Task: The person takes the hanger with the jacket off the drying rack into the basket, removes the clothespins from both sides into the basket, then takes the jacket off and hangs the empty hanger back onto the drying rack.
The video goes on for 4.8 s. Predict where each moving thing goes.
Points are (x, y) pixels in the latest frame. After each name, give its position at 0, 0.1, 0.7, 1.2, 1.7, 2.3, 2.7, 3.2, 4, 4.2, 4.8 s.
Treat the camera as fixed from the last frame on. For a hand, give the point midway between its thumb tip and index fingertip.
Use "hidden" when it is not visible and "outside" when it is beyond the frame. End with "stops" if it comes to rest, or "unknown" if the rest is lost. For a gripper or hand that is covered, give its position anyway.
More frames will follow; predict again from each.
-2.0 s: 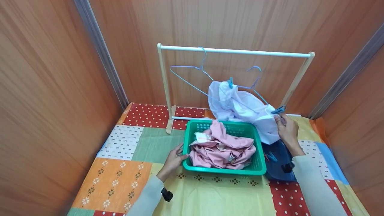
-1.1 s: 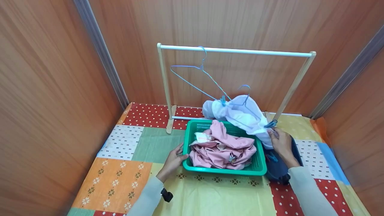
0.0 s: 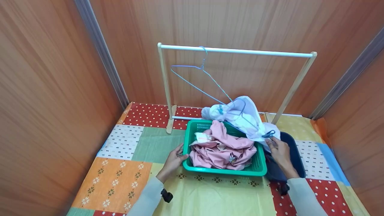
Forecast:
white hooded jacket: (241, 118) (241, 118) (235, 115) (228, 112) (224, 114) (221, 112) (217, 111) (214, 111) (220, 125) stops
blue wire hanger: (241, 116) (240, 117) (231, 114) (224, 112) (219, 113) (220, 112) (217, 110) (216, 109) (223, 121) stops
dark blue clothespin: (269, 134) (268, 134) (263, 128) (260, 126) (257, 127) (261, 125) (258, 123) (256, 121) (257, 128) (256, 129) (252, 130)
turquoise clothespin: (221, 110) (220, 111) (211, 109) (204, 107) (196, 108) (196, 105) (192, 104) (190, 102) (198, 121) stops
right hand: (264, 141) (265, 142) (260, 134) (257, 130) (254, 131) (257, 129) (254, 126) (251, 125) (253, 134) (252, 135) (249, 138)

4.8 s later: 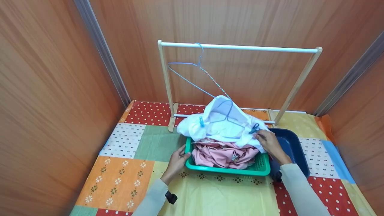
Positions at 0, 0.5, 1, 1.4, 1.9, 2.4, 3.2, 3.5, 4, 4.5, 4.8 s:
left hand: (185, 148) (185, 148) (185, 148) (179, 139) (189, 129) (192, 130) stops
right hand: (251, 136) (250, 138) (250, 138) (250, 138) (250, 139) (250, 138) (250, 137) (254, 130) (253, 128) (255, 128) (263, 123)

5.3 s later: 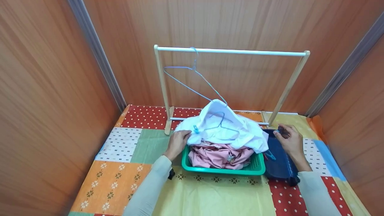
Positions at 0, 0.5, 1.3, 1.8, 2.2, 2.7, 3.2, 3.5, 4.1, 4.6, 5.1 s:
dark blue clothespin: (281, 130) (278, 147) hidden hidden (273, 160) stops
turquoise clothespin: (196, 130) (196, 130) (196, 130) (196, 130) (196, 130) (196, 130) (196, 128) (196, 128) (195, 129) (192, 128) (208, 126)
right hand: (274, 128) (273, 146) (268, 133) (238, 131) (212, 135) (196, 130) (190, 129) (190, 129) (189, 129) (187, 128) (202, 128)

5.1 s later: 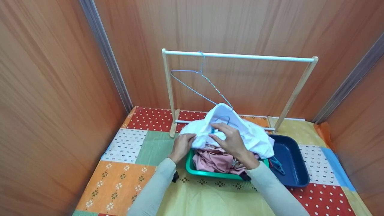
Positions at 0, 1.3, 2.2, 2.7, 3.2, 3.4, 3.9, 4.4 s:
turquoise clothespin: (213, 130) (280, 140) (279, 159) (279, 159) hidden hidden hidden hidden
right hand: (207, 131) (275, 138) (282, 150) (275, 140) (257, 135) (250, 135) (241, 136) (239, 137)

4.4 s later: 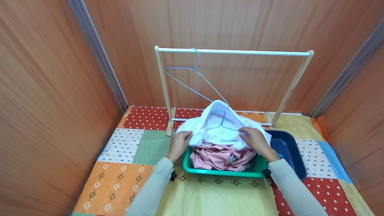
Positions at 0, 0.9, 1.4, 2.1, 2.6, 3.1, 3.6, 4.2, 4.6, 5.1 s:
right hand: (236, 134) (248, 136) (251, 136) (262, 139) (263, 140) (261, 141) (260, 139) (260, 138) stops

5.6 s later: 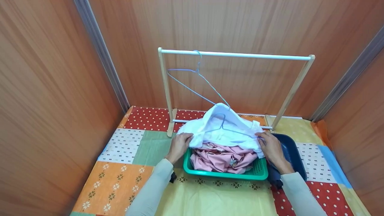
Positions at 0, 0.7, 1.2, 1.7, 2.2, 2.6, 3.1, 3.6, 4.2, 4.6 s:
blue wire hanger: (221, 129) (222, 129) (222, 129) (221, 129) (222, 128) (222, 129) (225, 128) (228, 127) (232, 127) (238, 127)
right hand: (254, 137) (251, 139) (252, 139) (253, 139) (253, 138) (253, 138) (257, 136) (261, 134) (267, 134) (274, 133)

